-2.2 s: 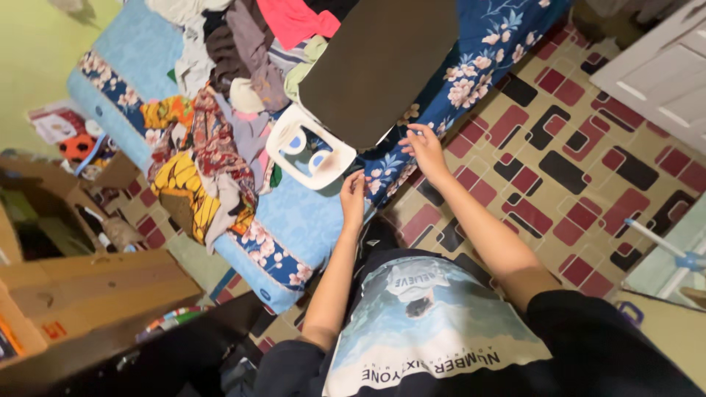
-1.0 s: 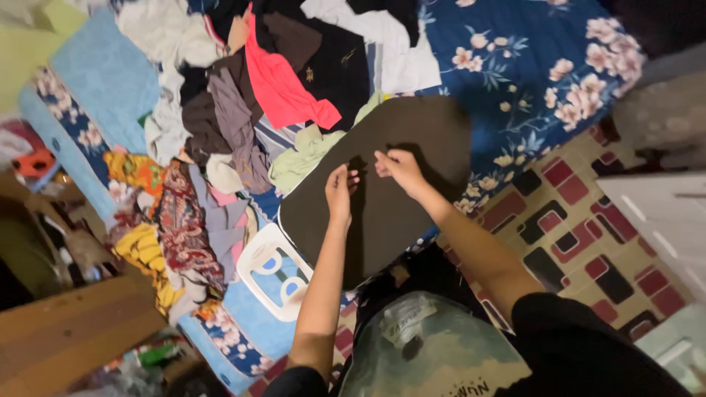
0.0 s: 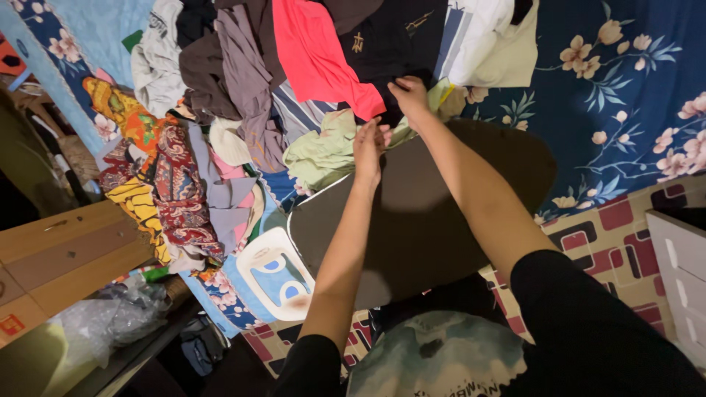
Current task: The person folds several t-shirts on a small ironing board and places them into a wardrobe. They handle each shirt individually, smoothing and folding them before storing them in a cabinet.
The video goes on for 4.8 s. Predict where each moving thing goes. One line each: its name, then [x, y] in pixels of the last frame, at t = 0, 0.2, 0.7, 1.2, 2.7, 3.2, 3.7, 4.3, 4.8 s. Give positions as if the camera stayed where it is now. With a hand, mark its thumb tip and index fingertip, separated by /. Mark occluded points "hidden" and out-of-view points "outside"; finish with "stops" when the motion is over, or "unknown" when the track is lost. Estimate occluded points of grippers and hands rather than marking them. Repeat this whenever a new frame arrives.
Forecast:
black t-shirt with gold logo: [395, 46] [394, 45] [380, 47] [375, 152] [420, 220] [453, 204] [449, 229] [439, 235] [408, 207]
left hand: [371, 123]/[380, 119] [371, 126]/[380, 121] [348, 147]/[358, 139] [373, 196]/[376, 188] [380, 325]/[355, 299] [355, 303]/[350, 301] [380, 301]/[366, 299] [373, 310]/[362, 302] [291, 267]/[281, 263]
right hand: [390, 81]/[395, 77] [399, 75]/[401, 71] [401, 124]/[392, 105] [402, 268]/[383, 247] [447, 240]/[452, 249] [558, 204]/[539, 219] [533, 239]/[537, 226] [423, 248]/[415, 243] [423, 137]/[424, 138]

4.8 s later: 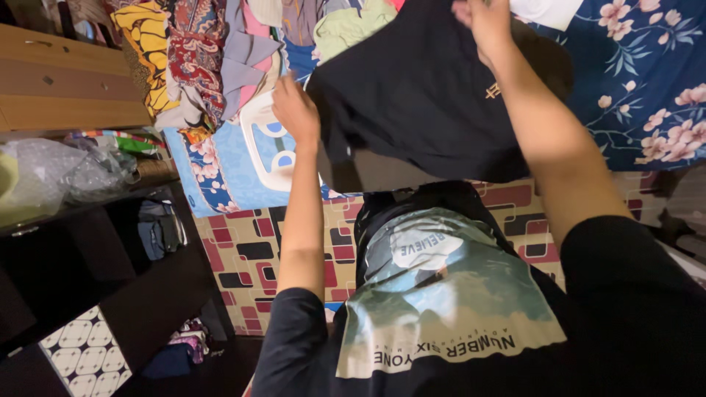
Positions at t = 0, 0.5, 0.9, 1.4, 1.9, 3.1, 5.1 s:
black t-shirt with gold logo: [419, 97] [432, 97] [438, 98] [426, 108] [420, 113] [422, 82] [409, 51]
left hand: [303, 87]/[296, 79] [379, 153]/[370, 147] [388, 160]/[394, 136] [319, 149]/[269, 136] [331, 167]/[322, 145] [275, 121]/[282, 124] [165, 126]/[178, 123]
right hand: [464, 2]/[464, 7] [515, 115]/[541, 108] [517, 133]/[523, 133] [532, 129]/[531, 118] [525, 147]/[516, 144] [533, 65]/[519, 64] unknown

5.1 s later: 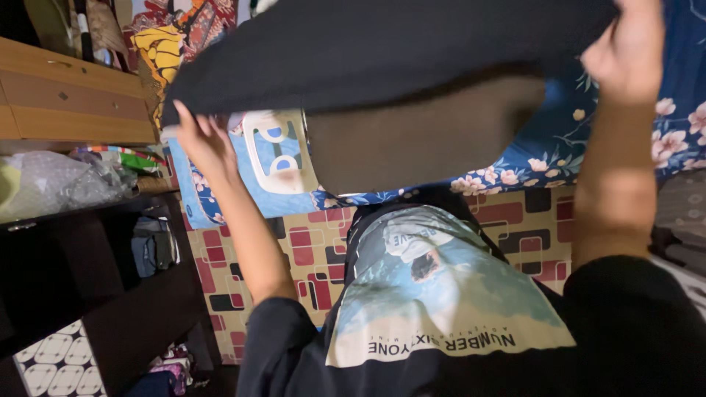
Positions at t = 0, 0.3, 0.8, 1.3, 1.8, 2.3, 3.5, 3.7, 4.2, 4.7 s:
black t-shirt with gold logo: [397, 50] [395, 115] [408, 126] [421, 123] [446, 105] [449, 103] [405, 139] [400, 143] [399, 131] [396, 125]
left hand: [176, 106]/[188, 106] [268, 202]/[274, 209] [294, 202]/[287, 200] [444, 70]/[449, 64] [508, 60]/[515, 58] [514, 52]/[528, 42] [338, 198]/[338, 196] [319, 205]/[322, 202] [297, 187]/[282, 192] [303, 172]/[295, 156]

